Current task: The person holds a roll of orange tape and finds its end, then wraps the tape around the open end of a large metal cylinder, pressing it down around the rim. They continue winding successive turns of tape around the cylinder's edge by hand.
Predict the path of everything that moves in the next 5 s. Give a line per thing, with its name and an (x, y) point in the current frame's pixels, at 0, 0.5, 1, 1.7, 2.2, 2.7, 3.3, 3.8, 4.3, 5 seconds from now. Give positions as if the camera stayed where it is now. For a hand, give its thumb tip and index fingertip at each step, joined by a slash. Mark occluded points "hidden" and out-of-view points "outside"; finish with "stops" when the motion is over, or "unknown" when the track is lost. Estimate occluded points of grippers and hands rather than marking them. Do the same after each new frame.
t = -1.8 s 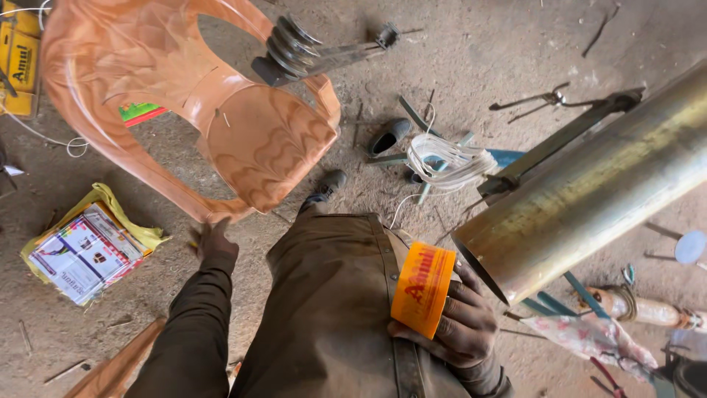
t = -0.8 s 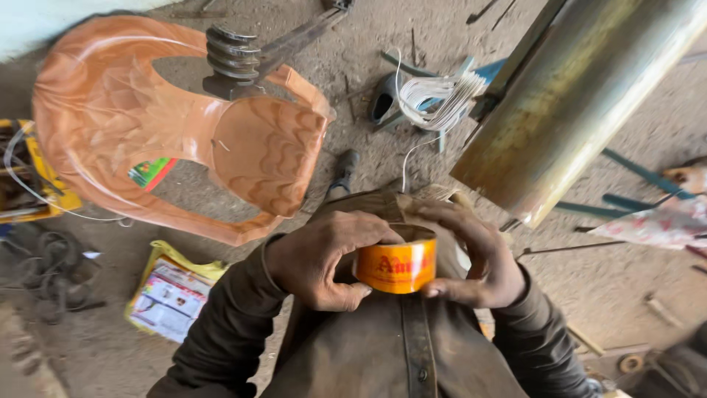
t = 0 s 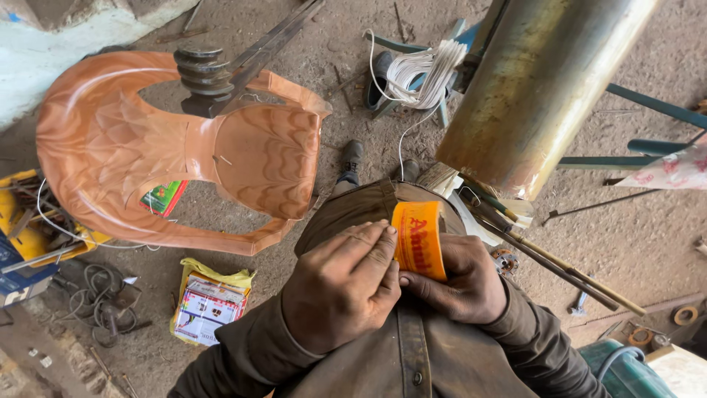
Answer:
orange tape roll: (419, 239) (424, 242) (425, 238) (431, 235) (443, 233) (439, 224) (440, 226) (442, 221) (444, 225) (449, 227)
left hand: (392, 263)/(389, 225) (387, 266)/(393, 240) (394, 267)/(394, 241) (400, 262)/(399, 240) (401, 253)/(400, 243) (402, 248)/(403, 227) (400, 244)/(398, 234) (408, 244)/(410, 220) (404, 251)/(415, 215) (412, 255)/(419, 216)
right hand: (406, 282)/(401, 262) (407, 285)/(406, 269) (405, 279)/(403, 265) (410, 275)/(408, 262) (408, 272)/(411, 256) (409, 263)/(411, 249) (411, 265)/(413, 250) (419, 262)/(418, 249) (414, 268)/(415, 252) (423, 267)/(423, 259)

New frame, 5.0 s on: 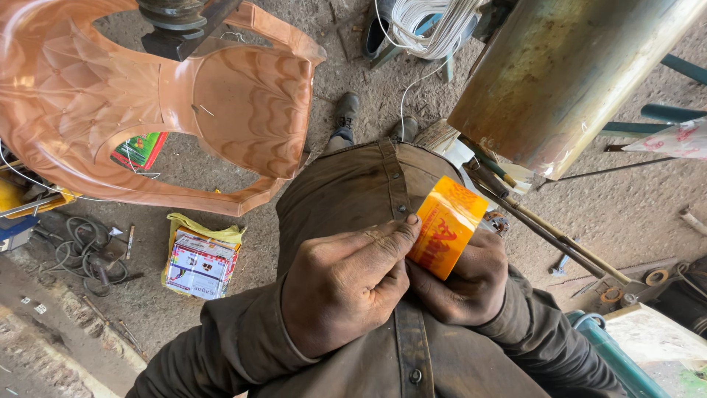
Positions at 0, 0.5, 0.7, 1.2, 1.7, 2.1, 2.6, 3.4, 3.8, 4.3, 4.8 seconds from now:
orange tape roll: (446, 227) (447, 224) (446, 221) (444, 224) (443, 217) (448, 219) (433, 217) (451, 228) (462, 234) (453, 236) (452, 236)
left hand: (401, 258)/(412, 218) (401, 257)/(420, 218) (400, 256)/(416, 214) (399, 250)/(390, 237) (391, 242)/(391, 225) (397, 241)/(388, 231) (381, 232)/(377, 225) (367, 190)/(363, 191) (379, 192)/(400, 170) (398, 192)/(393, 172) (402, 196)/(403, 158)
right hand: (412, 266)/(413, 259) (419, 268)/(414, 260) (417, 262)/(415, 254) (404, 263)/(407, 252) (416, 254)/(414, 239) (411, 256)/(413, 239) (415, 267)/(412, 246) (454, 283)/(484, 206) (495, 216)/(453, 177) (493, 214)/(453, 169) (491, 220)/(457, 179)

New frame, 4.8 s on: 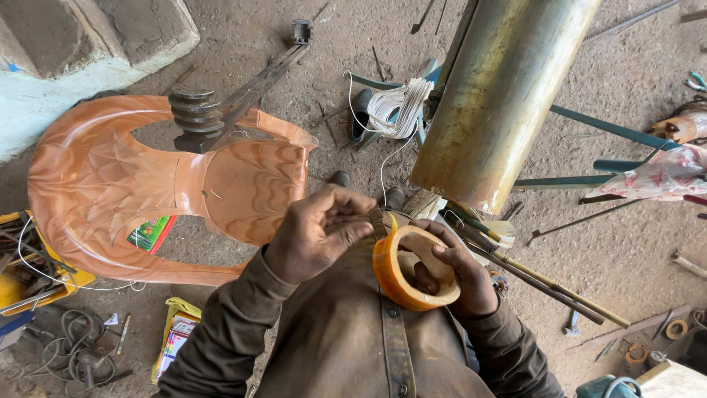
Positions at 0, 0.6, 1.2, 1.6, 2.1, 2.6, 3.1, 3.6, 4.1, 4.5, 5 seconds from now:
orange tape roll: (416, 268) (411, 251) (396, 241) (430, 267) (504, 267) (612, 271) (624, 256) (621, 256) (612, 261) (592, 258) (569, 248)
left hand: (368, 233)/(367, 206) (357, 197)/(353, 204) (329, 164)/(326, 173) (320, 159)/(312, 167) (332, 142)/(331, 151) (360, 156)/(362, 161) (385, 156)/(384, 164) (390, 148)/(394, 154) (407, 161)/(413, 168) (426, 164)/(427, 173) (425, 172)/(427, 183)
right hand: (440, 249)/(416, 224) (435, 255)/(420, 224) (416, 283)/(424, 260) (456, 300)/(449, 282) (508, 306)/(516, 295) (622, 259)/(634, 277) (636, 243)/(654, 264) (637, 242)/(657, 267) (630, 242)/(630, 257) (609, 240)/(613, 258) (581, 238)/(587, 252)

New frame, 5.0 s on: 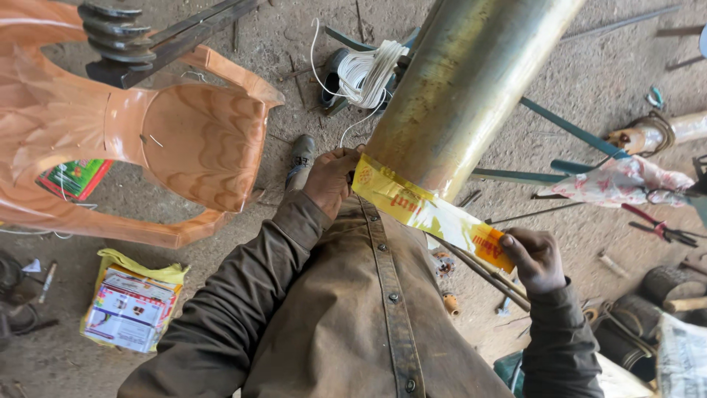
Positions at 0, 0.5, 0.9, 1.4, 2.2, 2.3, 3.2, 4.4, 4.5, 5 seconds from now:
orange tape roll: (493, 248) (475, 226) (459, 218) (442, 201) (397, 186) (396, 182) (348, 157) (350, 126) (327, 124) (334, 125)
left hand: (361, 149)/(364, 162) (361, 151)/(372, 158) (358, 158)/(375, 154) (358, 158)/(374, 157) (389, 179)/(388, 160) (383, 183)/(380, 154) (335, 143)/(327, 121) (309, 150)/(278, 121) (328, 158)/(290, 126) (348, 155)/(339, 143)
right hand: (505, 239)/(508, 253) (487, 221)/(483, 227) (465, 208)/(464, 217) (433, 195)/(438, 202) (447, 187)/(453, 170) (467, 182)/(474, 164) (318, 122)/(324, 114) (341, 114)/(357, 111) (328, 116)/(327, 111) (328, 115)/(344, 117)

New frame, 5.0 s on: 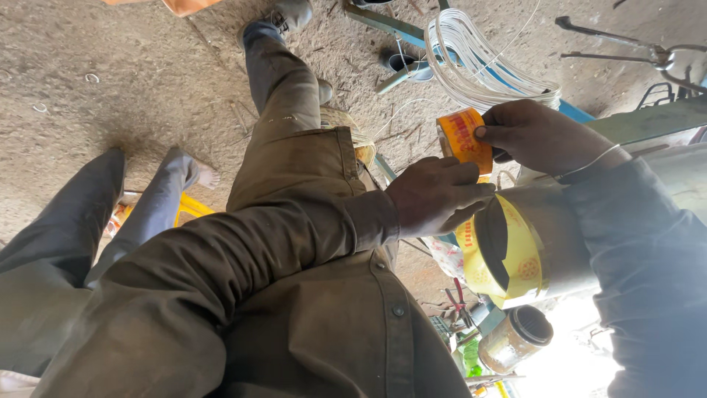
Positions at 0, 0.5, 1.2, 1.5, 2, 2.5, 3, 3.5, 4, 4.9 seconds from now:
orange tape roll: (465, 142) (494, 127) (503, 123) (528, 126) (551, 160) (563, 221) (607, 286) (596, 347) (591, 357) outside
left hand: (483, 211)/(491, 195) (473, 191)/(461, 160) (476, 209)/(471, 201) (478, 211)/(469, 203) (507, 203)/(504, 176) (502, 207)/(489, 174) (500, 212)/(485, 179) (487, 209)/(482, 178) (495, 239)/(509, 232) (484, 232)/(526, 226)
right hand: (478, 133)/(478, 143) (524, 107)/(505, 107) (544, 101)/(517, 98) (579, 101)/(544, 96) (616, 145)/(576, 126) (643, 205)/(593, 194) (693, 284)/(641, 243) (605, 305)/(576, 268) (554, 340)/(533, 298) outside

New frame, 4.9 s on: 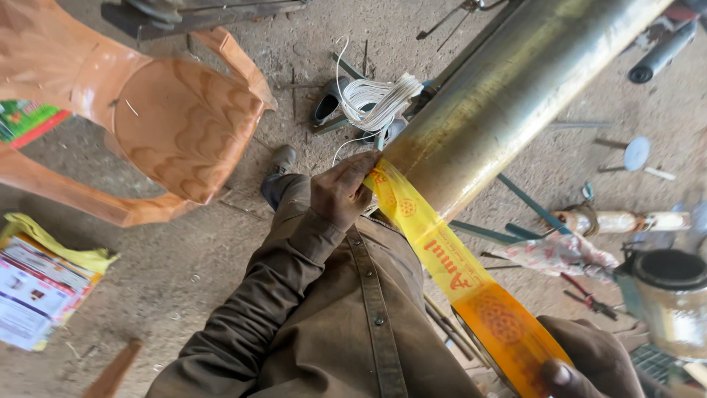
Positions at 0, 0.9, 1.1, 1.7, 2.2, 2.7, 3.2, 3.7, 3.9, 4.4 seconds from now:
orange tape roll: (514, 341) (499, 349) (503, 344) (472, 331) (447, 324) (415, 324) (404, 335) (400, 336) (400, 339) (401, 345)
left hand: (368, 177)/(375, 152) (384, 160)/(377, 127) (387, 189)/(410, 164) (422, 181)/(428, 165) (395, 181)/(397, 170) (384, 168)/(397, 156) (390, 184)/(410, 174) (388, 174)/(397, 173) (385, 166)/(400, 183) (380, 189)/(403, 180)
right hand: (541, 364)/(527, 345) (544, 377)/(514, 366) (553, 382)/(504, 365) (524, 368)/(480, 359) (483, 389)/(450, 361) (442, 388)/(411, 361) (428, 397)/(399, 371) (423, 397)/(393, 371) outside/(392, 373) outside/(391, 379)

